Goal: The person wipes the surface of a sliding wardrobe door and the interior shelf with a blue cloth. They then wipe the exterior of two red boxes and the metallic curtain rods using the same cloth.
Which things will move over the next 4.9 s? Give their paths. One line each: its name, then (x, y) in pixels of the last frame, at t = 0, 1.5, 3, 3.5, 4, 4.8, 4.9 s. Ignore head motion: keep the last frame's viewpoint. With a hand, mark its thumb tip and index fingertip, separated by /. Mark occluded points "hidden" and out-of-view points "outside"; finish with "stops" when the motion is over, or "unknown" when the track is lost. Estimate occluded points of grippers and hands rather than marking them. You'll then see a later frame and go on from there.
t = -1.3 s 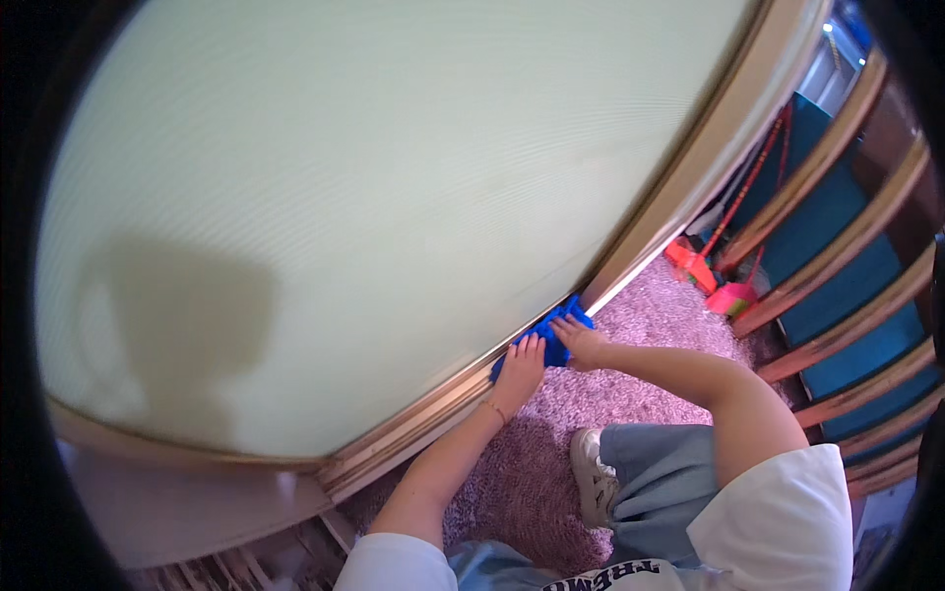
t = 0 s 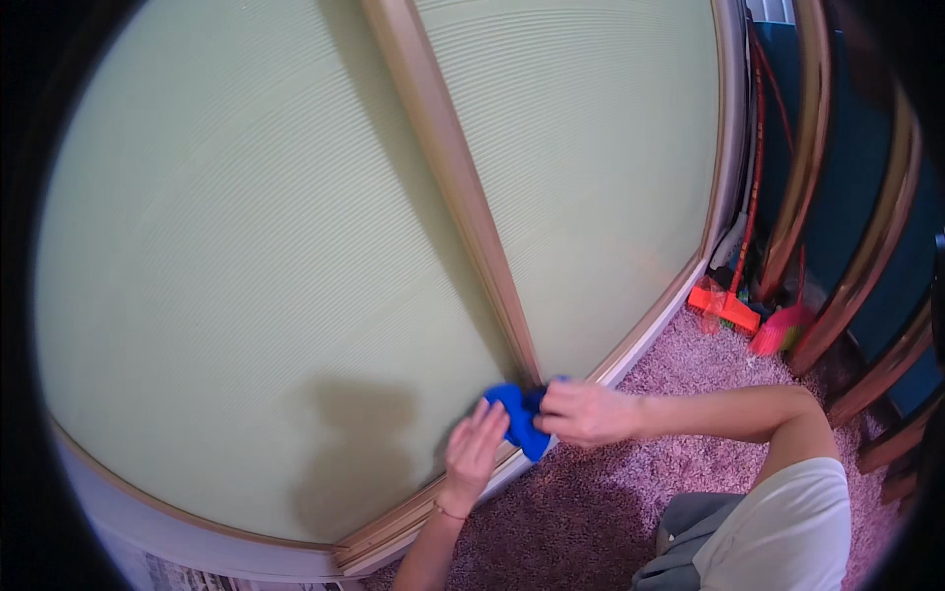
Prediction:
blue cloth: (518, 415) (557, 183) (634, 174) (524, 71) (476, 143) (509, 239) (514, 264)
left hand: (497, 432)/(505, 415) (528, 282)/(528, 244) (636, 214)/(654, 169) (491, 138)/(493, 67) (493, 233)/(437, 172) (528, 288)/(461, 243) (531, 308)/(472, 265)
right hand: (559, 430)/(543, 421) (544, 178)/(568, 112) (656, 169)/(679, 150) (523, 62)/(587, 8) (464, 186)/(454, 118) (509, 276)/(497, 229) (515, 298)/(504, 255)

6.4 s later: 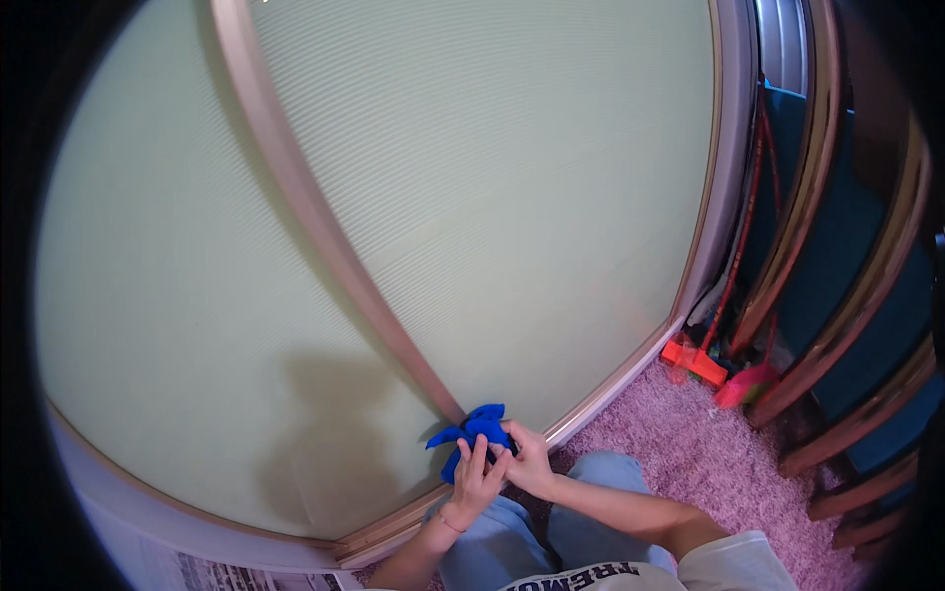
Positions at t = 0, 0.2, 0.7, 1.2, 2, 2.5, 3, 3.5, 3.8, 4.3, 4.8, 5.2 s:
blue cloth: (474, 434) (448, 452) (483, 423) (485, 401) (438, 397) (314, 359) (283, 354) (436, 444) (414, 363) (439, 379) (405, 394) (389, 405)
pale green sliding wardrobe door: (517, 199) (468, 197) (387, 234) (359, 254) (337, 214) (309, 267) (309, 267) (309, 267) (309, 267) (348, 231) (329, 236) (321, 232)
left hand: (486, 459)/(508, 449) (474, 468)/(490, 461) (434, 461)/(418, 439) (506, 469)/(479, 441) (435, 416)/(438, 392) (344, 383)/(296, 352) (282, 398)/(245, 368) (435, 456)/(416, 442) (434, 389)/(402, 359) (447, 400)/(435, 375) (413, 413)/(398, 388) (394, 422)/(376, 396)
right hand: (493, 444)/(493, 430) (474, 461)/(468, 445) (474, 456)/(459, 434) (474, 406)/(465, 376) (455, 398)/(438, 380) (355, 383)/(322, 349) (327, 378)/(288, 343) (458, 443)/(456, 434) (461, 369)/(451, 333) (476, 384)/(470, 353) (455, 401)/(439, 382) (452, 399)/(427, 391)

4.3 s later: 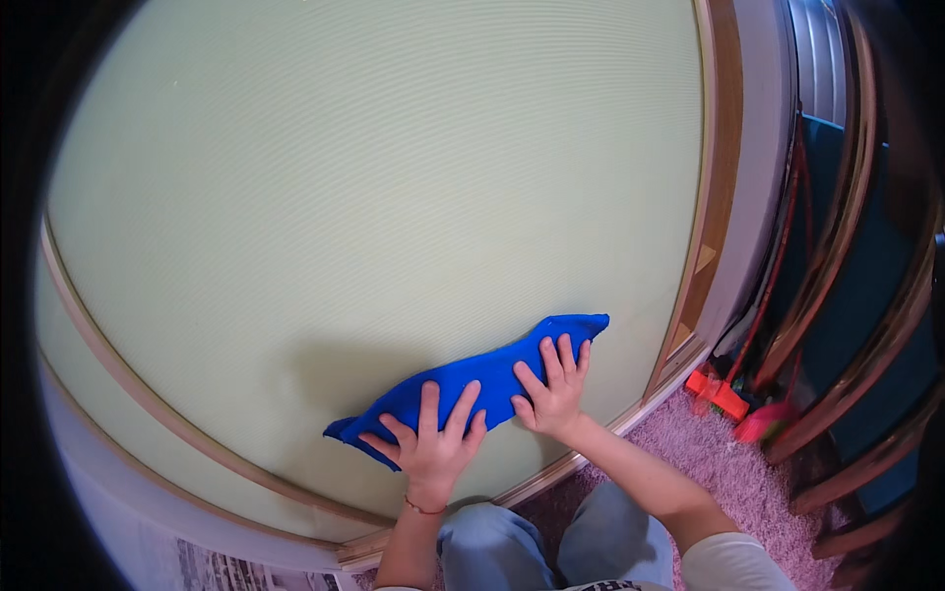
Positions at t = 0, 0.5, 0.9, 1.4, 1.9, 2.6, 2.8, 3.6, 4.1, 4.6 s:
blue cloth: (470, 387) (432, 399) (416, 408) (378, 409) (334, 418) (516, 195) (530, 371) (559, 367) (516, 303) (518, 415)
pale green sliding wardrobe door: (391, 222) (369, 225) (362, 219) (339, 188) (308, 177) (334, 158) stops
left hand: (475, 411)/(466, 383) (439, 420)/(427, 392) (419, 427)/(403, 397) (379, 434)/(352, 400) (330, 446)/(295, 416) (553, 234)/(527, 175) (530, 395)/(533, 370) (545, 401)/(564, 366) (530, 330)/(536, 288) (506, 440)/(533, 407)
right hand: (507, 396)/(505, 363) (483, 412)/(471, 390) (482, 409)/(459, 396) (473, 399)/(429, 396) (463, 415)/(409, 409) (603, 209)/(606, 164) (568, 369)/(565, 365) (586, 371)/(596, 346) (586, 292)/(612, 254) (551, 421)/(557, 398)

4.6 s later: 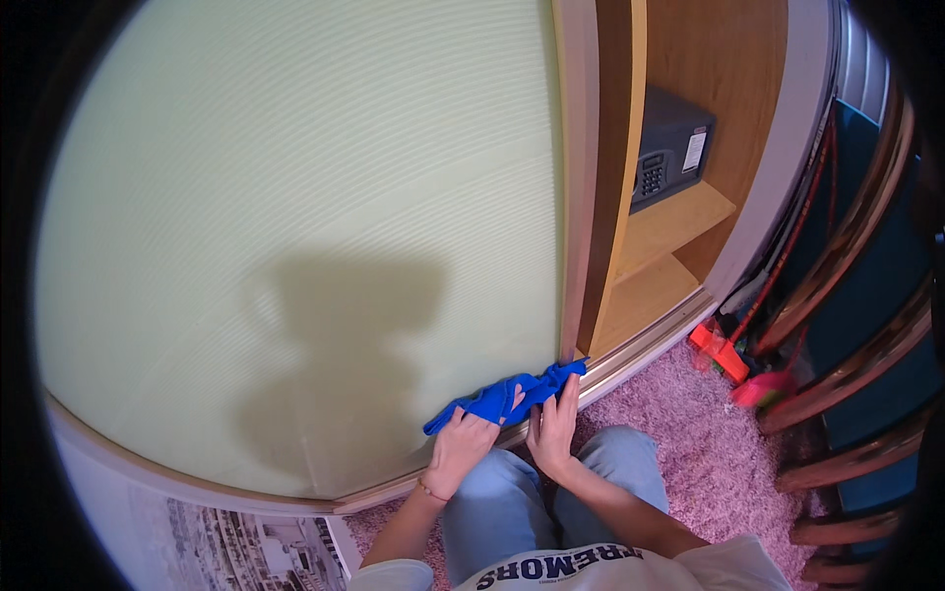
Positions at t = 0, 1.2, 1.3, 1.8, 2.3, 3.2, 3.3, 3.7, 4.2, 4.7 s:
blue cloth: (506, 397) (386, 269) (419, 304) (313, 187) (416, 309) (337, 345) (268, 307) (177, 342) (357, 267) (480, 243)
left hand: (492, 420)/(519, 392) (409, 308)/(373, 261) (431, 344)/(401, 306) (343, 234)/(299, 158) (438, 349)/(416, 311) (369, 377)/(326, 344) (307, 351)/(252, 313) (205, 363)/(142, 348) (405, 303)/(311, 266) (511, 295)/(512, 239)
right hand: (538, 406)/(546, 385) (417, 272)/(434, 186) (437, 317)/(444, 253) (388, 186)/(381, 77) (441, 322)/(429, 275) (365, 368)/(330, 335) (312, 338)/(271, 286) (241, 345)/(191, 318) (454, 267)/(425, 241) (548, 242)/(582, 174)

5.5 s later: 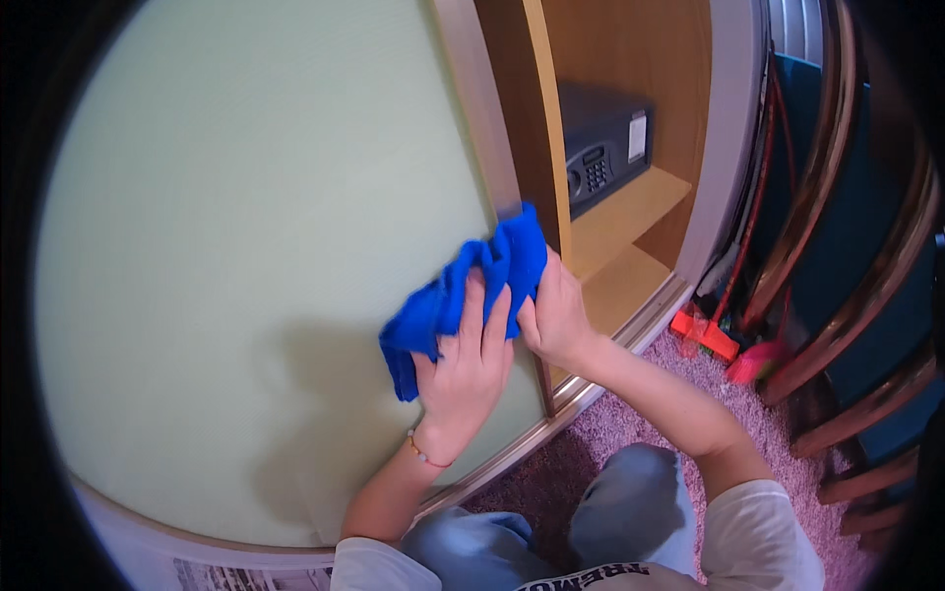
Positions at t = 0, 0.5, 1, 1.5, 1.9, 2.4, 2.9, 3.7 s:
blue cloth: (465, 291) (528, 420) (538, 446) (541, 445) (500, 479) (529, 460) (515, 462) (546, 447)
left hand: (499, 334)/(493, 286) (519, 439)/(523, 416) (525, 478)/(534, 456) (538, 475)/(550, 454) (492, 512)/(496, 491) (523, 488)/(530, 475) (508, 494)/(517, 475) (543, 477)/(552, 460)
right hand: (510, 294)/(521, 235) (540, 409)/(538, 387) (556, 440)/(569, 432) (557, 462)/(547, 438) (534, 482)/(513, 470) (553, 459)/(541, 451) (539, 464)/(523, 452) (570, 449)/(560, 441)

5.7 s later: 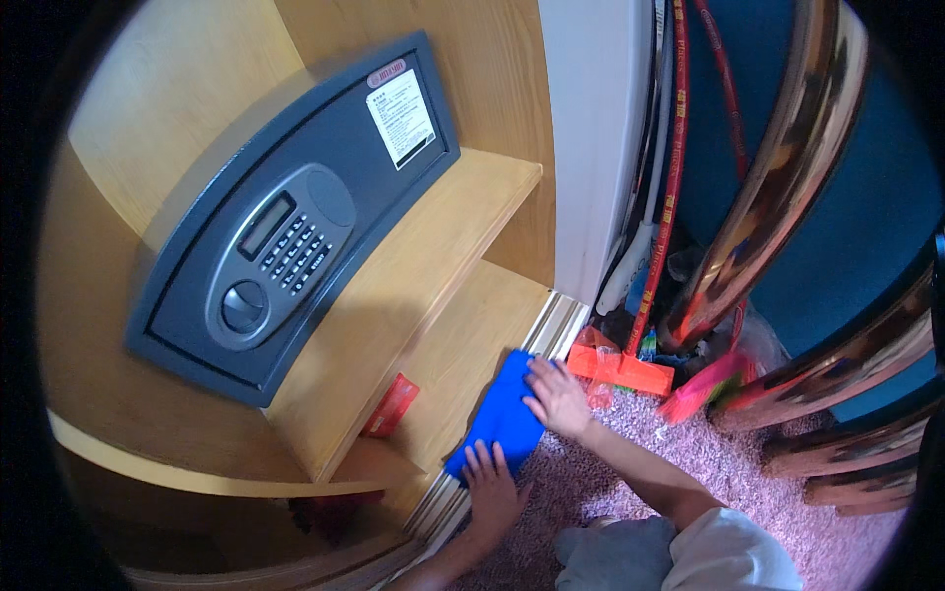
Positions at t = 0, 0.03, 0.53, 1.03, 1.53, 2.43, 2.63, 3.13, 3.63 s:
blue cloth: (502, 418) (510, 407) (515, 406) (543, 351) (482, 422) (485, 427) (489, 423) (514, 419) (595, 396)
red printed box: hidden hidden hidden hidden hidden hidden (418, 399) (407, 410) (492, 429)
left hand: (531, 483)/(496, 443) (537, 474)/(501, 434) (536, 473)/(502, 439) (561, 411)/(534, 366) (520, 476)/(460, 438) (445, 422)/(425, 409) (375, 391)/(386, 374) (393, 411)/(407, 399) (493, 475)/(493, 459)
right hand: (528, 399)/(531, 376) (531, 389)/(538, 365) (502, 425)/(501, 402) (549, 340)/(548, 316) (476, 453)/(458, 429) (481, 428)/(478, 415) (489, 425)/(484, 409) (549, 430)/(530, 418) (593, 396)/(593, 397)

